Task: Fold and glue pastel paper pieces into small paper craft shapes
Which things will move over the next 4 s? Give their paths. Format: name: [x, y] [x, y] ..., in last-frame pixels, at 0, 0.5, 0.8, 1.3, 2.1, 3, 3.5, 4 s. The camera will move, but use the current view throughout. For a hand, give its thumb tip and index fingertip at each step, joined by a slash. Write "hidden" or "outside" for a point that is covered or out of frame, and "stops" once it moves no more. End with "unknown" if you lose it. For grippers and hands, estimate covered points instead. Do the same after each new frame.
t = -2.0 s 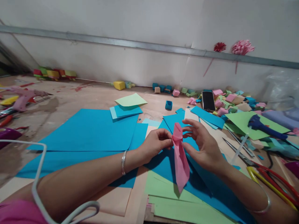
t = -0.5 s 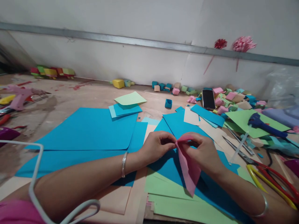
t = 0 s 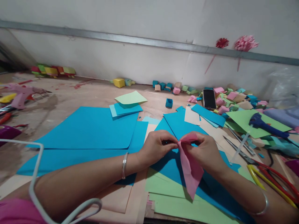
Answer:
pink folded paper: [190, 162] [193, 158] [190, 159] [184, 161] [186, 159] [185, 163] [187, 163] [189, 165]
left hand: [179, 146]/[180, 145] [180, 146]/[179, 143] [180, 148]/[177, 144] [182, 141]/[179, 143] [184, 140]/[183, 147] [181, 140]/[179, 143] [180, 144]/[181, 141] [178, 146]/[178, 146]
right hand: [183, 144]/[181, 145] [179, 143]/[179, 141] [178, 145]/[178, 142] [179, 148]/[179, 140] [180, 146]/[179, 136] [181, 147]/[181, 145] stops

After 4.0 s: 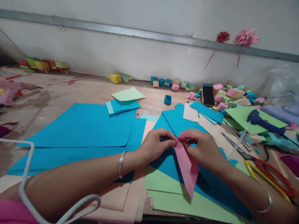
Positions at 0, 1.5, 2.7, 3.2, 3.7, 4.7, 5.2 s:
pink folded paper: [187, 162] [180, 170] [182, 163] [182, 166] [181, 167] [184, 167] [190, 164]
left hand: [177, 143]/[177, 143] [173, 147]/[176, 148] [170, 143]/[172, 143] [171, 147]/[177, 143] [172, 146]/[180, 142] [176, 145]/[181, 138] [183, 143]/[179, 142]
right hand: [183, 142]/[178, 142] [183, 147]/[177, 145] [186, 146]/[188, 153] unknown

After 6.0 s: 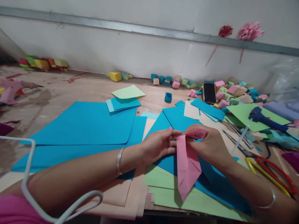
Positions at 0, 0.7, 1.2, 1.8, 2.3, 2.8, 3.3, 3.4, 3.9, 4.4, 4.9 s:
pink folded paper: [188, 161] [187, 168] [191, 172] [189, 172] [187, 171] [178, 175] [175, 177] [175, 177] [175, 176] [176, 177] [173, 177]
left hand: [177, 129]/[183, 137] [175, 126]/[192, 140] [177, 130]/[192, 145] [175, 134]/[177, 137] [176, 143]/[176, 140] [174, 150]/[174, 151] [169, 154]/[176, 153] [168, 153]/[178, 152] [176, 149]/[180, 150] [177, 148]/[177, 151] [171, 149]/[171, 152]
right hand: [187, 139]/[184, 140] [183, 143]/[181, 148] [182, 144]/[183, 149] [184, 147]/[182, 149] [180, 145]/[181, 146] [181, 151]/[177, 146] [189, 154]/[186, 153] [189, 153]/[186, 153] [187, 150]/[184, 154] [181, 148]/[183, 152] [188, 149]/[187, 162]

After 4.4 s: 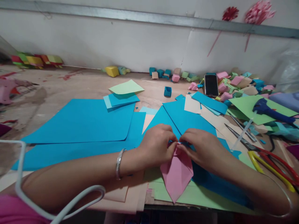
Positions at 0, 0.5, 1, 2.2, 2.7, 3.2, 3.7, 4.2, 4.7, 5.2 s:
pink folded paper: [177, 172] [173, 173] [171, 168] [174, 170] [172, 159] [178, 157] [182, 160] [177, 154] [188, 120] [182, 114]
left hand: [177, 143]/[176, 146] [170, 145]/[171, 147] [168, 141]/[178, 130] [173, 147]/[171, 149] [174, 123]/[182, 134] [176, 124]/[185, 138] [181, 132]/[183, 134] [180, 133]/[183, 136] [181, 139]/[179, 124] [181, 128]/[179, 135]
right hand: [181, 144]/[184, 147] [189, 145]/[187, 157] [184, 143]/[186, 158] [190, 144]/[186, 153] [185, 136]/[187, 145] [187, 136]/[185, 139] [186, 138]/[180, 140] [185, 139]/[177, 138] [181, 132]/[182, 131] [183, 118]/[182, 132]

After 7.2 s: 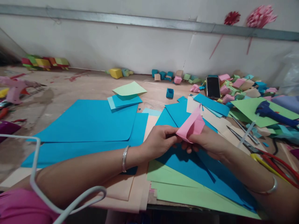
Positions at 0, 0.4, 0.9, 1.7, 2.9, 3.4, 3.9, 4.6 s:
pink folded paper: [191, 126] [190, 125] [190, 125] [180, 121] [182, 128] [180, 129] [178, 132] [181, 132]
left hand: [181, 139]/[188, 141] [180, 141]/[187, 141] [176, 138]/[185, 136] [183, 131]/[179, 121] [187, 144]/[188, 127] [178, 140]/[186, 126] [172, 134]/[179, 132] [179, 131]/[172, 125]
right hand: [183, 139]/[180, 140] [184, 139]/[182, 140] [182, 138]/[182, 140] [184, 131]/[187, 128] [188, 131]/[184, 130] [187, 130]/[187, 124] [186, 136]/[181, 130] [190, 132]/[186, 131]

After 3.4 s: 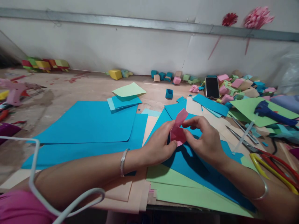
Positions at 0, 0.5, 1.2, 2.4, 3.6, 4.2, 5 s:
pink folded paper: [178, 129] [177, 133] [180, 132] [184, 131] [185, 140] [187, 139] [187, 137]
left hand: [177, 141]/[185, 127] [171, 135]/[178, 132] [178, 132]/[171, 126] [184, 144]/[178, 133] [177, 140]/[180, 138] [181, 136]/[180, 135] [183, 132]/[180, 133]
right hand: [186, 130]/[186, 124] [185, 137]/[180, 130] [189, 132]/[186, 131] [181, 135]/[184, 135] [188, 137]/[181, 140] [188, 135]/[182, 135] [187, 135]/[184, 134]

